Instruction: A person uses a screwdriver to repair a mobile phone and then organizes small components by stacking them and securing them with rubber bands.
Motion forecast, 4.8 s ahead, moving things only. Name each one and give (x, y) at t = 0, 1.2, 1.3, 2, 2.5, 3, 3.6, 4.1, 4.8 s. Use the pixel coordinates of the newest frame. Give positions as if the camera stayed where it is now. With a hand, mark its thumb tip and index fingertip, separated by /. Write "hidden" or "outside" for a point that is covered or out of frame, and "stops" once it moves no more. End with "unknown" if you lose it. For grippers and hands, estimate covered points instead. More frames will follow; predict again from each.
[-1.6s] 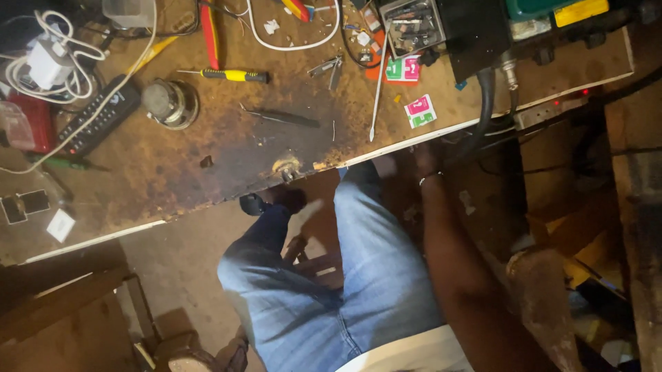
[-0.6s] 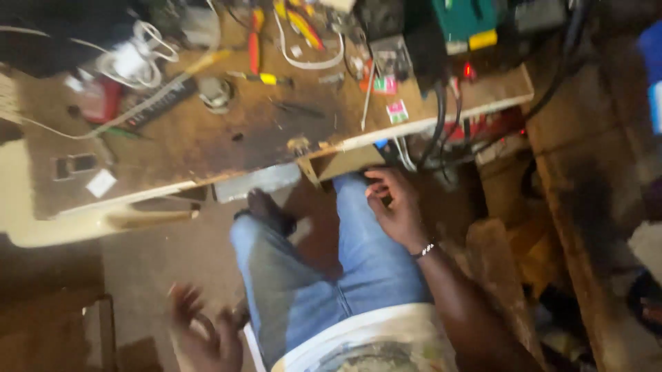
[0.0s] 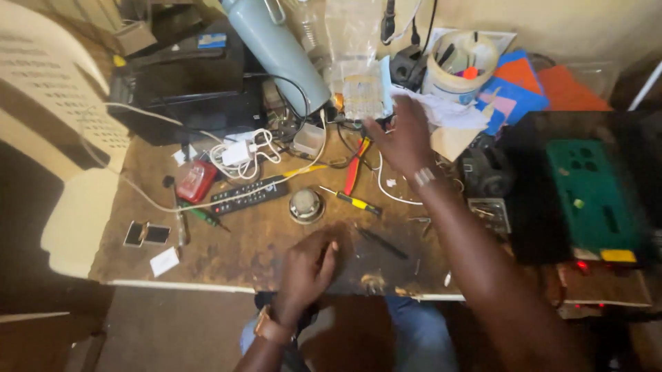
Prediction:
bubble-wrapped packet: (362, 96) (282, 131) (278, 139) outside outside outside outside outside outside
left hand: (333, 243)/(339, 233) (271, 126)/(293, 87) (260, 127)/(288, 91) outside/(326, 328) outside outside outside outside outside
right hand: (366, 123)/(390, 103) (338, 183)/(333, 180) (331, 184)/(326, 190) outside outside outside outside outside outside

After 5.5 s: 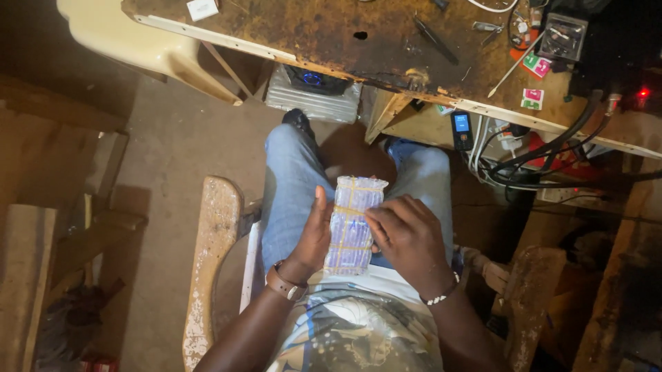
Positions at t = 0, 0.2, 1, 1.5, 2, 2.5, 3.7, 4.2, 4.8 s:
bubble-wrapped packet: (353, 225) (352, 226) (362, 270) (338, 263) (343, 186) (328, 71) (276, 24) (276, 23) (321, 58)
yellow rubber band: hidden hidden hidden (396, 243) (391, 163) (337, 82) (376, 27) outside outside
left hand: (325, 184)/(377, 191) (330, 185)/(374, 188) (379, 251)/(390, 242) (343, 259)/(369, 247) (337, 175)/(377, 173) (313, 57)/(361, 50) (260, 19)/outside (254, 19)/outside (326, 62)/(345, 43)
right hand: (365, 217)/(368, 214) (368, 218)/(371, 226) (374, 221)/(375, 205) (403, 245)/(400, 241) (393, 149)/(393, 151) (356, 97)/(352, 105) (388, 23)/(394, 9) (334, 60)/(338, 48) (360, 53)/(365, 44)

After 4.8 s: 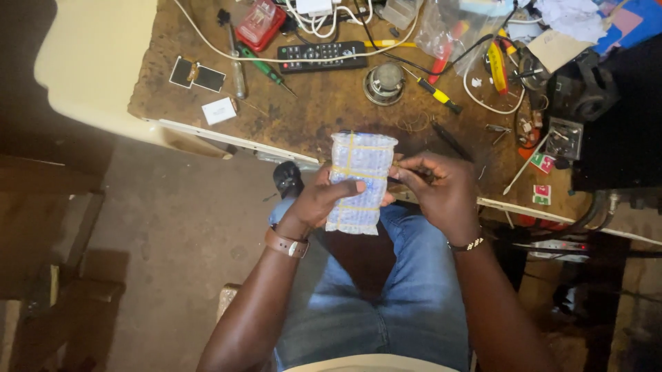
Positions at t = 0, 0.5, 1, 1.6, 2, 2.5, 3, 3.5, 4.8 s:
bubble-wrapped packet: (359, 183) (342, 170) (335, 166) (347, 172) (343, 172) (342, 189) (351, 184) (346, 176) (357, 173)
yellow rubber band: (394, 165) (411, 152) (374, 138) (387, 149) (392, 146) (400, 173) (390, 161) (394, 164) (381, 174)
left hand: (367, 191)/(382, 166) (352, 174)/(371, 148) (340, 164)/(360, 138) (360, 179)/(369, 149) (348, 176)/(368, 144) (338, 199)/(373, 178) (356, 197)/(381, 163) (355, 181)/(377, 153) (381, 182)/(379, 155)
right hand: (392, 170)/(398, 162) (444, 147)/(441, 145) (413, 166)/(427, 136) (394, 155)/(397, 148) (405, 153)/(407, 149) (415, 151)/(416, 143) (401, 157)/(405, 153) (397, 161)/(398, 158) (384, 172)/(398, 154)

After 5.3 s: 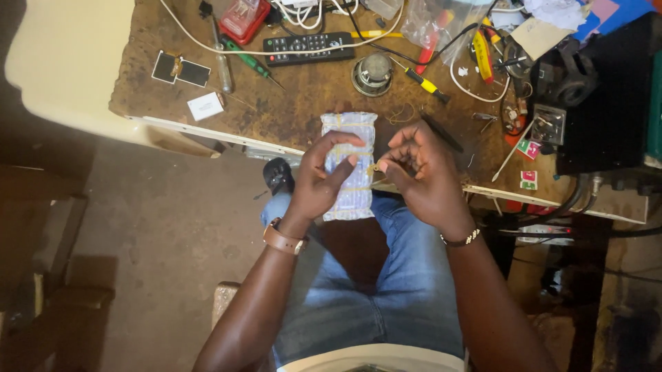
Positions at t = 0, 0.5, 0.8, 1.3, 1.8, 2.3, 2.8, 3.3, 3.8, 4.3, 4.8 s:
bubble-wrapped packet: (349, 166) (348, 169) (354, 187) (354, 186) (350, 178) (354, 187) (350, 177) (357, 187) (355, 187) (350, 175) (348, 176)
yellow rubber band: (375, 166) (372, 167) (374, 177) (375, 177) (384, 177) (368, 172) (372, 174) (410, 156) (388, 167) (382, 165) (407, 159)
left hand: (359, 157)/(357, 137) (373, 171)/(370, 162) (366, 174)/(367, 181) (368, 178)/(350, 188) (347, 174)/(340, 171) (362, 174)/(367, 181) (371, 174)/(367, 163) (362, 171)/(366, 173) (369, 176)/(370, 166) (372, 177)/(368, 167) (359, 170)/(353, 166)
right hand: (384, 163)/(391, 145) (379, 170)/(384, 151) (387, 172)/(380, 168) (398, 173)/(392, 179) (415, 150)/(412, 153) (382, 159)/(389, 145) (370, 158)/(379, 152) (446, 130)/(447, 124) (399, 144)/(407, 127) (391, 143)/(399, 128) (454, 126)/(460, 118)

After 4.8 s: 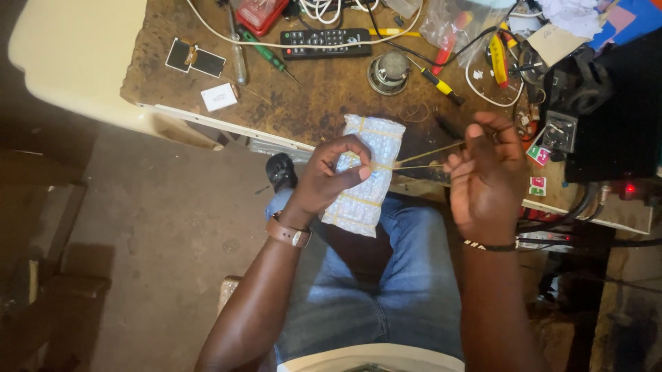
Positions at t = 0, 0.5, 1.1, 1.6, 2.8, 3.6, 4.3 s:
bubble-wrapped packet: (363, 175) (362, 174) (357, 166) (358, 162) (354, 164) (358, 174) (334, 152)
yellow rubber band: (424, 160) (420, 165) (435, 133) (414, 118) stops
yellow rubber band: hidden hidden hidden hidden (350, 162) (371, 153) (320, 201)
left hand: (375, 169)/(369, 164) (372, 162)/(371, 160) (369, 154)/(379, 137) (355, 150)/(359, 101) (346, 151)/(349, 95) (372, 165)/(385, 105) (332, 141)/(330, 90)
right hand: (473, 129)/(479, 121) (460, 140)/(460, 115) (450, 126)/(452, 100) (445, 126)/(443, 107) (350, 166)/(358, 162) (377, 145)/(371, 139) (337, 229)/(328, 229)

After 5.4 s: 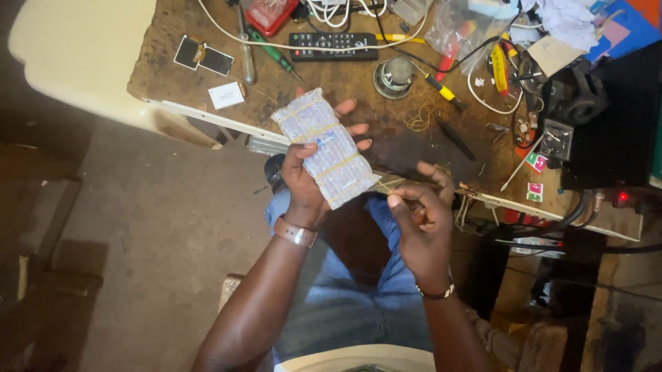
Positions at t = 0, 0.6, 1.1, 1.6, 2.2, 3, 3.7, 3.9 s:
bubble-wrapped packet: (325, 149) (368, 190) (368, 186) (370, 189) (373, 190) (362, 199) (365, 177) (360, 174)
yellow rubber band: (387, 187) (456, 125) (424, 121) stops
yellow rubber band: (300, 109) (388, 149) (387, 147) (387, 149) (395, 151) (436, 156) (433, 131) (432, 130)
left hand: (315, 149)/(318, 91) (363, 195)/(410, 135) (367, 193)/(407, 130) (376, 200)/(409, 149) (379, 191)/(407, 136) (360, 204)/(418, 158) (362, 178)/(402, 138) (358, 171)/(395, 129)
right hand: (395, 197)/(394, 193) (473, 106)/(473, 109) (422, 154)/(425, 154) (404, 158)/(407, 155) (419, 159)/(420, 159) (467, 138)/(473, 135) (437, 125)/(437, 120) (442, 128)/(449, 128)

